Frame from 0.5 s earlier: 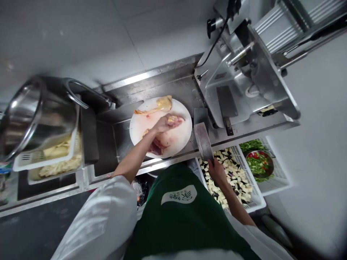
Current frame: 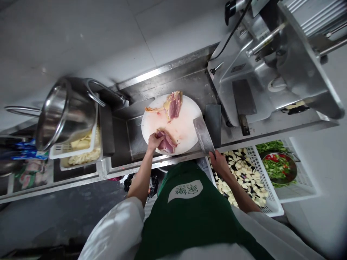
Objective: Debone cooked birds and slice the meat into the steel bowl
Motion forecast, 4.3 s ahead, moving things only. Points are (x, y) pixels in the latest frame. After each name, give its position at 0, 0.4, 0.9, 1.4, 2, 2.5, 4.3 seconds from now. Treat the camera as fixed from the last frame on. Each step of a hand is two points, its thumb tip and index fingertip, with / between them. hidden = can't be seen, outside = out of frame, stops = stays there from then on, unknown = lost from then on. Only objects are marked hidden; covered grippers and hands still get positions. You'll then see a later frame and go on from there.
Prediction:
steel cleaver: (203, 135) (204, 133) (212, 135) (214, 132) (205, 134) (204, 130) hidden
poultry piece with yellow skin: (166, 141) (168, 131) (177, 136) (177, 135) (179, 134) (176, 135) (181, 136)
left hand: (164, 137)/(159, 138) (165, 130)/(160, 126) (180, 135)/(175, 131) (179, 134)/(180, 127) (182, 126)/(181, 117) (178, 138)/(179, 130) (181, 137)/(181, 127)
right hand: (210, 153)/(210, 156) (210, 150)/(210, 153) (216, 153)/(215, 156) (217, 150)/(216, 154) (207, 147)/(210, 152) (204, 144)/(205, 147) unknown

